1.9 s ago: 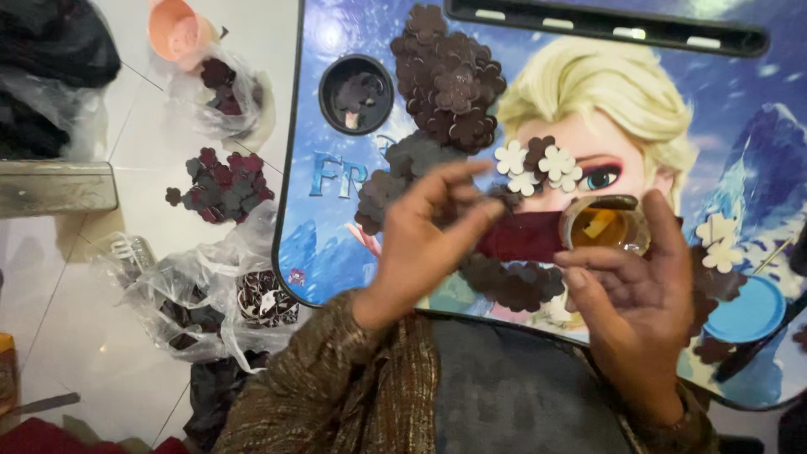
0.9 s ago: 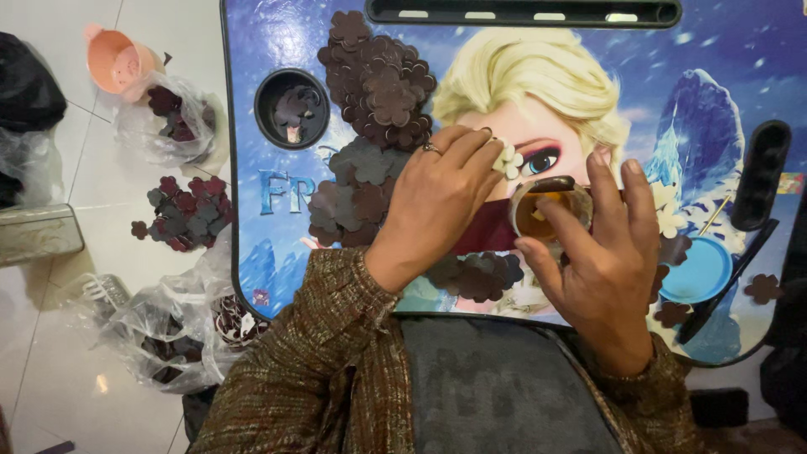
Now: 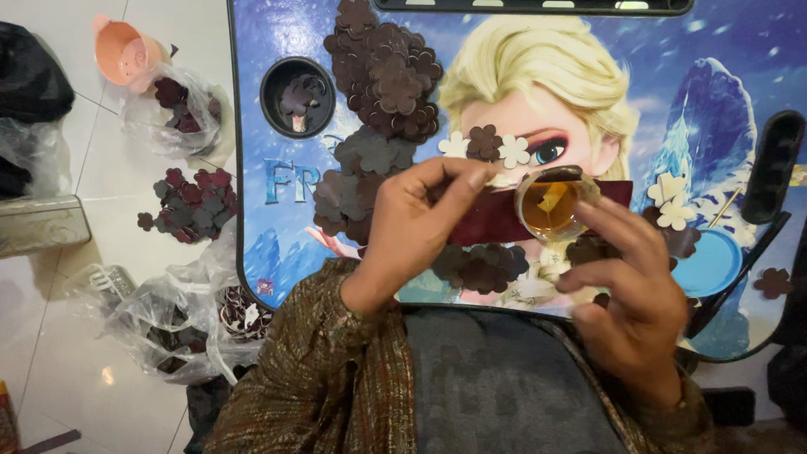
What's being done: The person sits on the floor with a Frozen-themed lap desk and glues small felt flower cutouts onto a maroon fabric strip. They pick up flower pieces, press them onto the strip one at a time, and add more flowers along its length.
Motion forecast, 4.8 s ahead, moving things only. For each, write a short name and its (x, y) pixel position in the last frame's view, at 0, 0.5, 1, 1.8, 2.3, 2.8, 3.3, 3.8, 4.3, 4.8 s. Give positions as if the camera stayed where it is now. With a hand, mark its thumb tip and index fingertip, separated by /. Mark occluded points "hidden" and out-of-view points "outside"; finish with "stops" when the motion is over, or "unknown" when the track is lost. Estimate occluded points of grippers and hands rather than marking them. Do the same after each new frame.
white flower cutout: (497, 177) (517, 246) (507, 246) (496, 253) (472, 260) (522, 219) (509, 228) (501, 233) (498, 245) (491, 251)
dark brown flower cutout: hidden hidden hidden hidden hidden hidden hidden (414, 233) (432, 233) (458, 238)
left hand: (477, 177)/(490, 172) (499, 238)/(505, 193) (491, 235)/(496, 189) (482, 239)/(494, 200) (455, 244)/(472, 215) (398, 227)/(401, 211) (416, 242)/(416, 216) (403, 249)/(404, 239) (421, 250)/(416, 212) (427, 226)/(458, 226)
right hand: (569, 290)/(568, 279) (544, 266)/(529, 246) (535, 259)/(515, 245) (528, 252)/(552, 223) (497, 256)/(527, 203) (538, 235)/(594, 196) (531, 245)/(575, 201) (522, 241)/(570, 194) (519, 249)/(567, 199) (514, 248)/(548, 194)

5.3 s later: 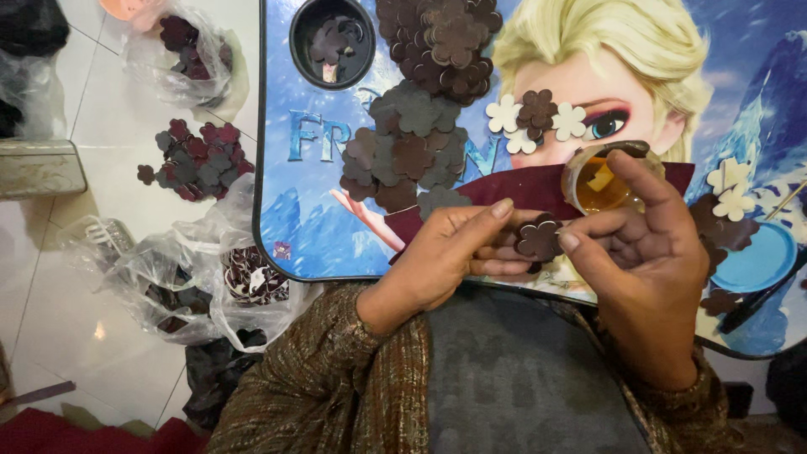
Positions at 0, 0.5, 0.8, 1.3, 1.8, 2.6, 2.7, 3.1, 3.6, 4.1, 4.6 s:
white flower cutout: (541, 241) (539, 239) (535, 237) (530, 220) (535, 223) (536, 224) (535, 226) (533, 225) (545, 226) (551, 226) (554, 228)
dark brown flower cutout: (540, 238) (537, 237) (536, 236) (529, 224) (534, 227) (535, 229) (534, 230) (533, 228) (544, 231) (548, 232) (552, 233)
left hand: (499, 203)/(538, 220) (503, 205)/(538, 224) (500, 202)/(534, 219) (512, 222)/(524, 208) (517, 227)/(528, 199) (523, 230)/(526, 191) (518, 232)/(524, 192) (498, 206)/(519, 193) (527, 227)/(530, 185) (536, 237)/(543, 185) (545, 235)/(551, 182)
right hand: (570, 237)/(619, 157) (565, 231)/(618, 155) (561, 227)/(612, 150) (570, 222)/(632, 149) (558, 226)/(606, 150) (558, 229)/(605, 151) (558, 232)/(606, 152) (560, 230)/(607, 150) (581, 223)/(631, 149) (562, 240)/(638, 149) (546, 257)/(624, 150)

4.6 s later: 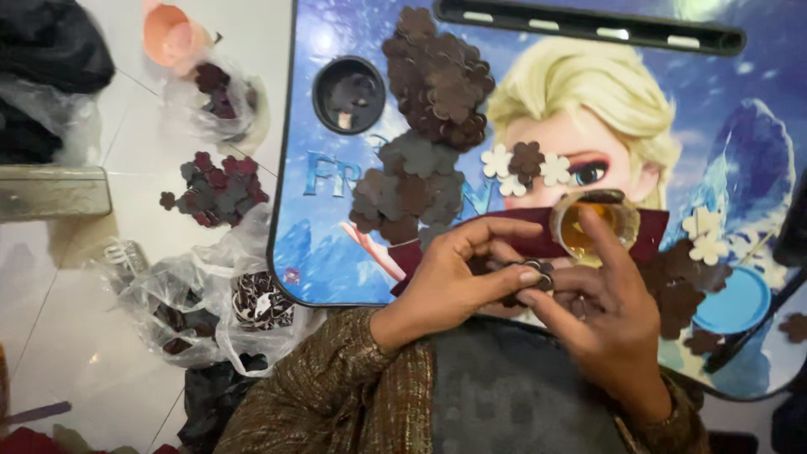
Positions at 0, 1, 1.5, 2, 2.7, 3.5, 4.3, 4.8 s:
white flower cutout: (536, 271) (531, 228) hidden hidden hidden hidden hidden hidden
dark brown flower cutout: (536, 275) (531, 230) (450, 51) (460, 55) stops
white flower cutout: (555, 168) (555, 168) (555, 168) (551, 165) (546, 160) (545, 244) (559, 268) (550, 276)
left hand: (527, 277)/(534, 232) (519, 226)/(521, 188) (470, 43)/(467, 5) (592, 174)/(608, 143) (559, 165)/(556, 150) (545, 245)/(554, 192) (551, 265)/(571, 203) (542, 272)/(556, 215)
right hand: (531, 296)/(592, 208) (553, 288)/(657, 198) (641, 272)/(731, 208) (591, 261)/(631, 223) (600, 278)/(636, 251) (628, 327)/(624, 297) (603, 286)/(580, 264) (611, 280)/(643, 253)

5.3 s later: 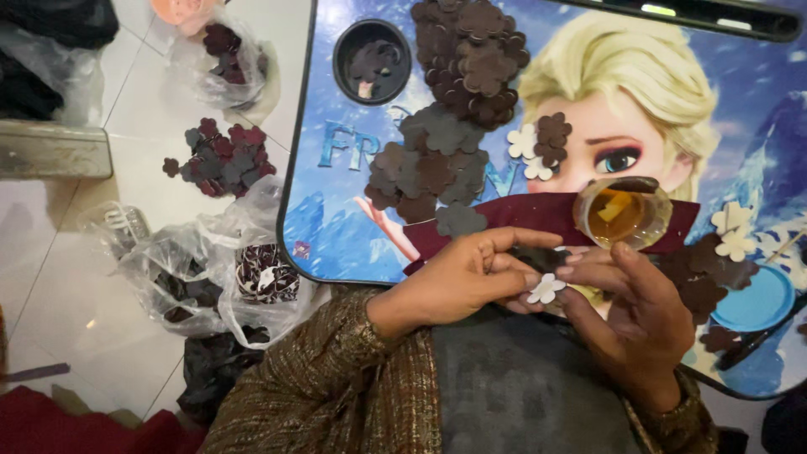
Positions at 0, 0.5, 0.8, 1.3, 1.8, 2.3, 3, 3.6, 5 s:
white flower cutout: (546, 289) (523, 266) (522, 264) (523, 269) (529, 270) (528, 271) (531, 294) (561, 289) (543, 276)
dark brown flower cutout: hidden hidden hidden hidden hidden (466, 224) (491, 231) (558, 267) (543, 277)
left hand: (535, 276)/(560, 242) (415, 176)/(408, 145) (419, 178)/(414, 170) (411, 181)/(394, 155) (473, 251)/(471, 234) (470, 256)/(473, 235) (469, 212)/(486, 209) (530, 267)/(555, 257) (511, 238)/(541, 225)
right hand: (561, 289)/(625, 237) (545, 278)/(591, 228) (542, 276)/(584, 227) (544, 277)/(582, 230) (549, 278)/(584, 229) (547, 281)/(581, 233) (553, 301)/(589, 229) (585, 295)/(624, 225) (567, 277)/(605, 217)

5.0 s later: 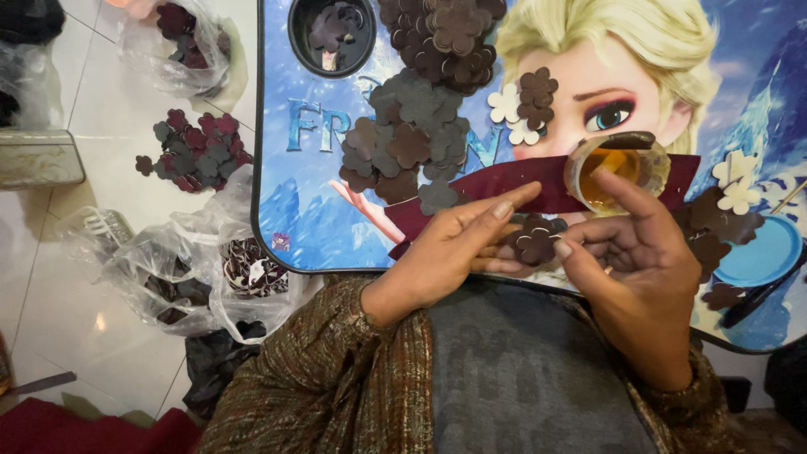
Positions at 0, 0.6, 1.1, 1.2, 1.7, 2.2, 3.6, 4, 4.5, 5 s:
white flower cutout: (538, 245) (536, 240) (536, 234) (539, 232) (539, 234) (546, 233) (558, 234) (556, 230) (570, 222) hidden
dark brown flower cutout: (538, 246) (536, 241) (535, 238) (539, 236) (539, 238) (546, 237) (558, 239) (556, 235) (570, 226) (462, 35)
left hand: (501, 206)/(533, 189) (499, 207)/(526, 187) (523, 236)/(524, 174) (521, 234)/(521, 172) (527, 237)/(529, 173) (529, 236)/(520, 164) (545, 245)/(539, 155) (549, 250)/(546, 160) (551, 238)/(550, 160) (496, 58)/outside
right hand: (565, 244)/(603, 173) (556, 242)/(597, 170) (557, 243)/(601, 172) (571, 238)/(622, 167) (562, 234)/(606, 164) (573, 239)/(619, 164) (579, 238)/(632, 165) (576, 232)/(628, 155) (568, 244)/(639, 147) outside/(805, 180)

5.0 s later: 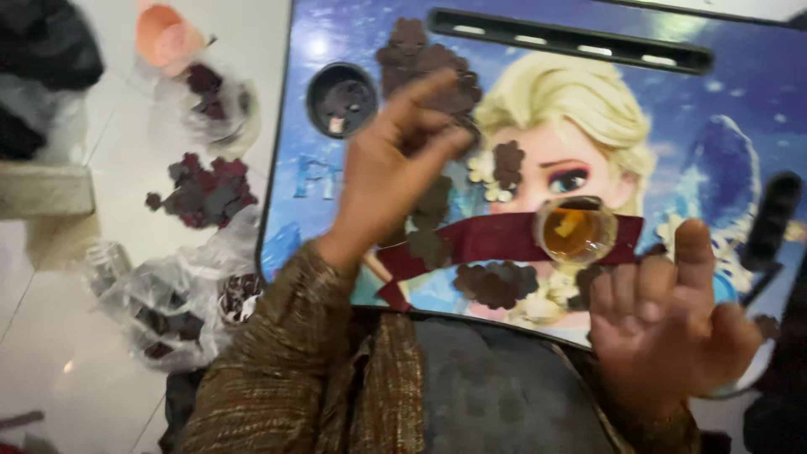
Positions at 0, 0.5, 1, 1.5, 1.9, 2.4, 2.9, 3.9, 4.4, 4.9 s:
left hand: (458, 142)/(445, 82) (494, 138)/(479, 80) (586, 288)/(615, 182) (583, 262)/(611, 162) (582, 265)/(604, 166) (576, 264)/(600, 165) (579, 263)/(603, 165) (572, 256)/(598, 164) stops
right hand: (731, 302)/(686, 245) (780, 329)/(753, 278) (741, 296)/(702, 244) (695, 262)/(664, 216) (715, 282)/(682, 234) (705, 271)/(672, 235) (696, 268)/(664, 235) (691, 256)/(659, 222) (710, 260)/(680, 227) (684, 256)/(660, 235)

